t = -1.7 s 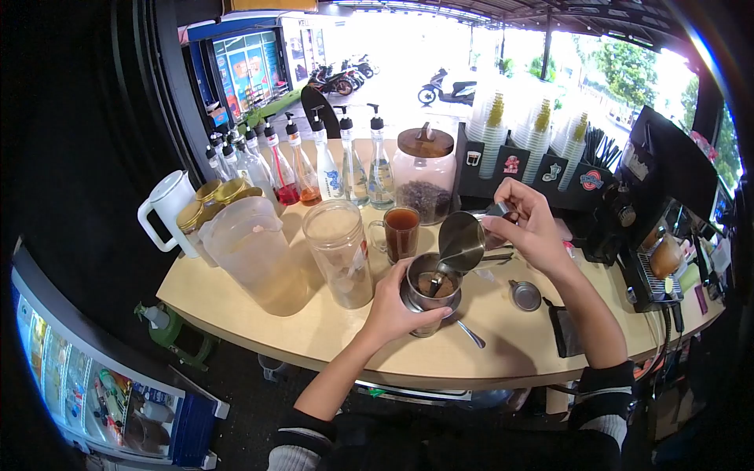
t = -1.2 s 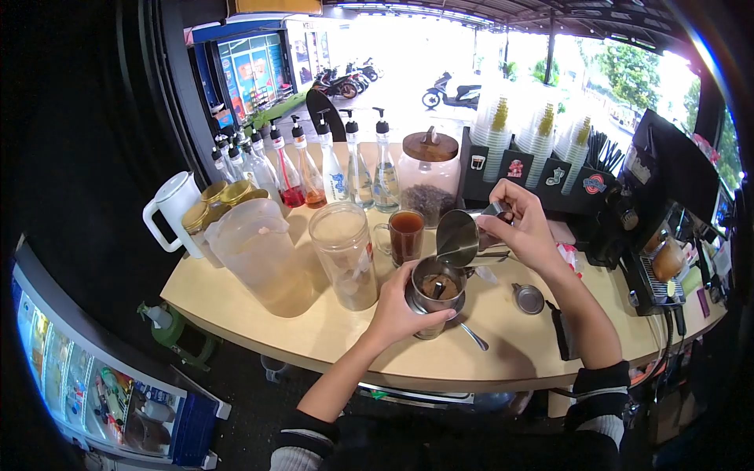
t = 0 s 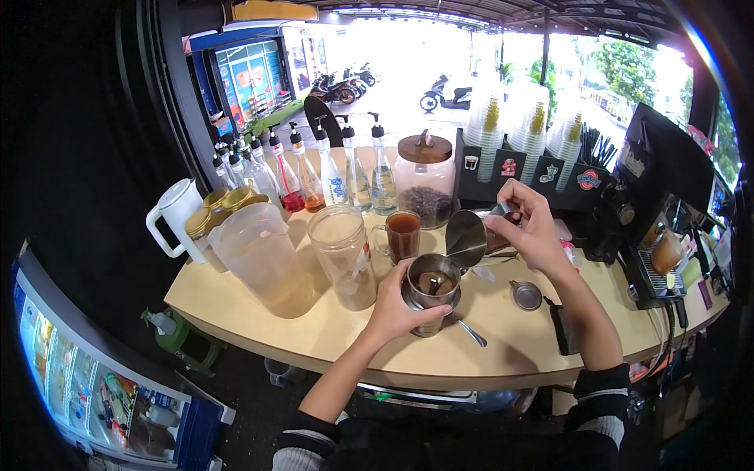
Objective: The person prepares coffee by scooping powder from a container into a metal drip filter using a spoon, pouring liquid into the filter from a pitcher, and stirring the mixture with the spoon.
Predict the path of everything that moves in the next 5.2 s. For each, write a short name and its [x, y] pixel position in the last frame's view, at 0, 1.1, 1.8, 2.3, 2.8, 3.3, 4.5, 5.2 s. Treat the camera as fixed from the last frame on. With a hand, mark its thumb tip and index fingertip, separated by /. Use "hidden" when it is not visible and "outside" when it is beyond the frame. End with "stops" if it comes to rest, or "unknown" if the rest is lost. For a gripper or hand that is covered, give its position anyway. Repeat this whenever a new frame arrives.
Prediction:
small stainless steel pitcher: [471, 238] [493, 285] [483, 292] stops
metal spoon: [469, 331] [469, 331] [462, 320] [475, 256] [448, 247] [449, 258] [472, 274] [470, 281]
left hand: [447, 308]/[426, 262] [447, 309]/[427, 263] [448, 310]/[427, 262] [446, 308]/[425, 262] [446, 309]/[424, 260] [446, 309]/[424, 260] [442, 300]/[426, 247] [439, 305]/[437, 248]
right hand: [486, 221]/[507, 213] [515, 270]/[523, 274] [472, 332]/[477, 324] [505, 271]/[510, 267] [444, 263]/[444, 255] [453, 272]/[450, 264] [464, 280]/[456, 269] [466, 290]/[460, 280]

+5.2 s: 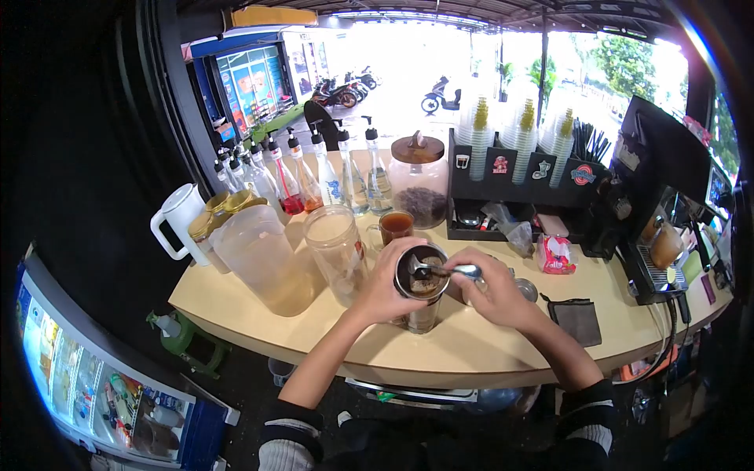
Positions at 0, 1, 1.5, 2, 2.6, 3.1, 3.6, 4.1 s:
metal spoon: [449, 272] [451, 262] [447, 265] [444, 263] [445, 265] [444, 261] [444, 256] [441, 263]
right hand: [451, 284]/[445, 274] [456, 262]/[455, 261] [450, 256]/[449, 259] [448, 252]/[441, 262] [453, 256]/[446, 263] [449, 258]/[444, 263] [440, 261]/[440, 258] [448, 254]/[445, 264]

